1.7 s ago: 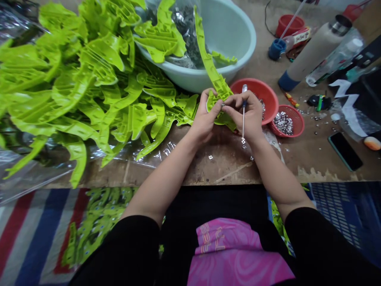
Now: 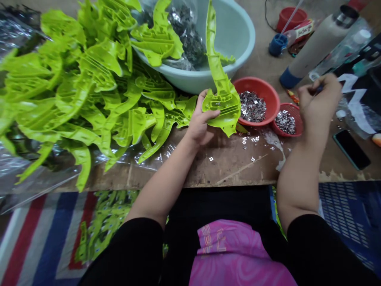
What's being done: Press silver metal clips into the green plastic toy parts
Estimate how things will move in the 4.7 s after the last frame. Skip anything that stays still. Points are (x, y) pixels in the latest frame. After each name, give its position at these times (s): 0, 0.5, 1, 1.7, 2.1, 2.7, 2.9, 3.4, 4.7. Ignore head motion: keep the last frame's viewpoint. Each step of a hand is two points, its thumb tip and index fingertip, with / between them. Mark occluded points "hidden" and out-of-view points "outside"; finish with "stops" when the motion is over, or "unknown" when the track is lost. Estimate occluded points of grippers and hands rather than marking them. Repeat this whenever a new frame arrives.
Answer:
green plastic toy part: (223, 95) (228, 101) (231, 103) (237, 107) (243, 116) (233, 134) (233, 134) (233, 135) (235, 107)
small clear-handled screwdriver: (317, 90) (289, 107) (285, 108) (301, 103) (300, 107) (260, 124) (259, 124) (257, 123) (241, 116)
left hand: (222, 113)/(211, 94) (217, 107)/(227, 101) (222, 114)/(230, 105) (232, 123)/(231, 100) (232, 131)/(240, 104) (226, 132)/(244, 117) (227, 134)/(246, 119) (227, 134)/(245, 121) (228, 120)/(230, 100)
right hand: (293, 94)/(304, 93) (285, 114)/(288, 108) (280, 117)/(286, 112) (293, 114)/(299, 103) (292, 113)/(299, 105) (239, 122)/(255, 128) (239, 122)/(252, 128) (237, 122)/(251, 128) (240, 117)/(241, 118)

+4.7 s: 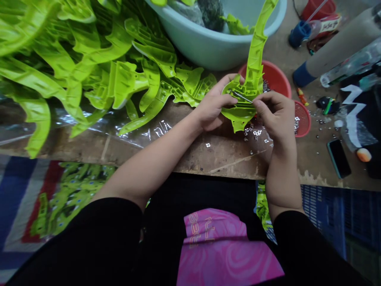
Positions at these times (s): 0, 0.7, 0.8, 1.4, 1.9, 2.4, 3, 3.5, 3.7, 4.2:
green plastic toy part: (249, 89) (252, 90) (252, 91) (247, 94) (247, 95) (314, 105) outside hidden hidden hidden
green plastic toy part: (195, 87) (195, 87) (195, 87) (195, 87) (195, 87) (195, 87) (195, 87) (212, 101) (255, 139) (268, 93)
small clear-handled screwdriver: (252, 102) (262, 104) (262, 104) (301, 86) (323, 98) (348, 116) (326, 163) (310, 197) (305, 209) hidden
left hand: (238, 103)/(244, 81) (251, 96)/(243, 88) (251, 95)/(242, 86) (237, 95)/(236, 86) (232, 84)/(237, 86) (239, 92)/(244, 84) (229, 112)/(228, 102) (223, 121)/(229, 111) (261, 160)/(268, 144) (251, 107)/(260, 74)
right hand: (253, 101)/(251, 105) (245, 106)/(263, 93) (249, 104)/(264, 92) (314, 73)/(282, 104) (337, 82)/(317, 73) (319, 117)/(340, 121) (365, 205)/(363, 210) unknown

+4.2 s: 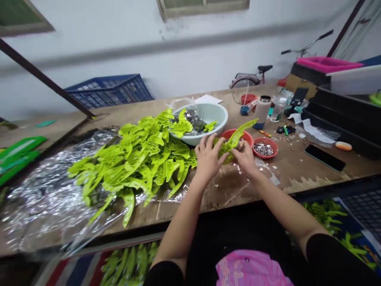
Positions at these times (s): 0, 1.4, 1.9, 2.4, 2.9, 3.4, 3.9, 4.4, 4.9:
green plastic toy part: (230, 145) hidden hidden (217, 148) (218, 148) (219, 146) (216, 144) stops
small clear-handled screwdriver: hidden hidden hidden hidden (232, 146) (233, 146) (231, 146) (235, 144) (239, 142)

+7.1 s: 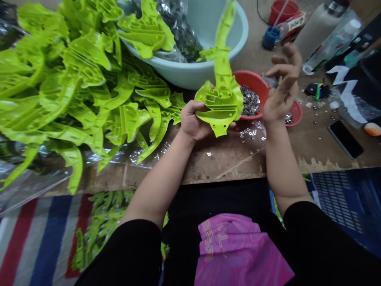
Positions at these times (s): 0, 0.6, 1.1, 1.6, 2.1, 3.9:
green plastic toy part: (223, 97) (222, 93) (223, 94) (223, 96) (216, 90) hidden
green plastic toy part: (147, 32) (147, 32) (147, 32) (147, 32) (147, 32) (207, 11)
small clear-handled screwdriver: hidden (230, 101) (230, 102) (240, 103) (271, 88) hidden
left hand: (206, 100)/(214, 90) (218, 105)/(214, 86) (222, 98)/(217, 88) (221, 101)/(215, 95) (214, 100)/(205, 95) (200, 86)/(206, 81)

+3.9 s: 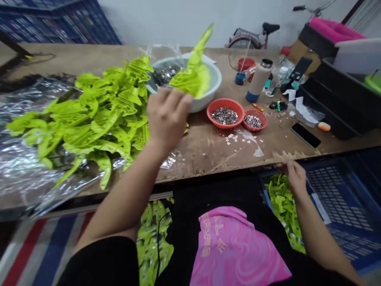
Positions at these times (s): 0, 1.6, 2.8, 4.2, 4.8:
green plastic toy part: (193, 75) (206, 108) (199, 109) (201, 110) (203, 110)
left hand: (191, 106)/(195, 104) (204, 116)/(204, 112) (207, 117)/(197, 111) (208, 118)/(199, 110) (212, 123)/(205, 113)
right hand: (287, 157)/(281, 162) (219, 125)/(217, 124) (204, 118)/(202, 113) (205, 110)/(207, 113) (206, 112)/(210, 117)

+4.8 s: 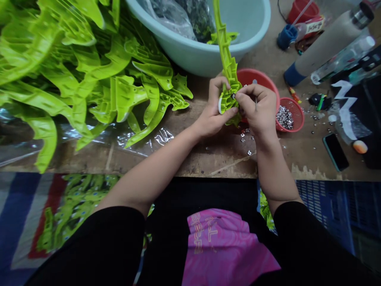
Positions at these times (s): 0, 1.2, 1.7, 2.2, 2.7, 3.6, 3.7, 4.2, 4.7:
green plastic toy part: (230, 84) (228, 84) (228, 87) (228, 88) (229, 88) (230, 119) (229, 119) (232, 115) (234, 93)
small clear-handled screwdriver: (255, 94) (255, 91) (290, 85) hidden hidden (265, 86) (264, 86) (263, 83) hidden
left hand: (237, 113)/(228, 90) (236, 113)/(226, 88) (231, 101)/(223, 82) (215, 75)/(226, 71) (218, 84)/(231, 77) (223, 104)/(241, 114) (223, 105)/(241, 113) (222, 105)/(239, 104) (229, 104)/(230, 84)
right hand: (233, 88)/(234, 98) (231, 97)/(230, 96) (274, 79)/(264, 74) unknown

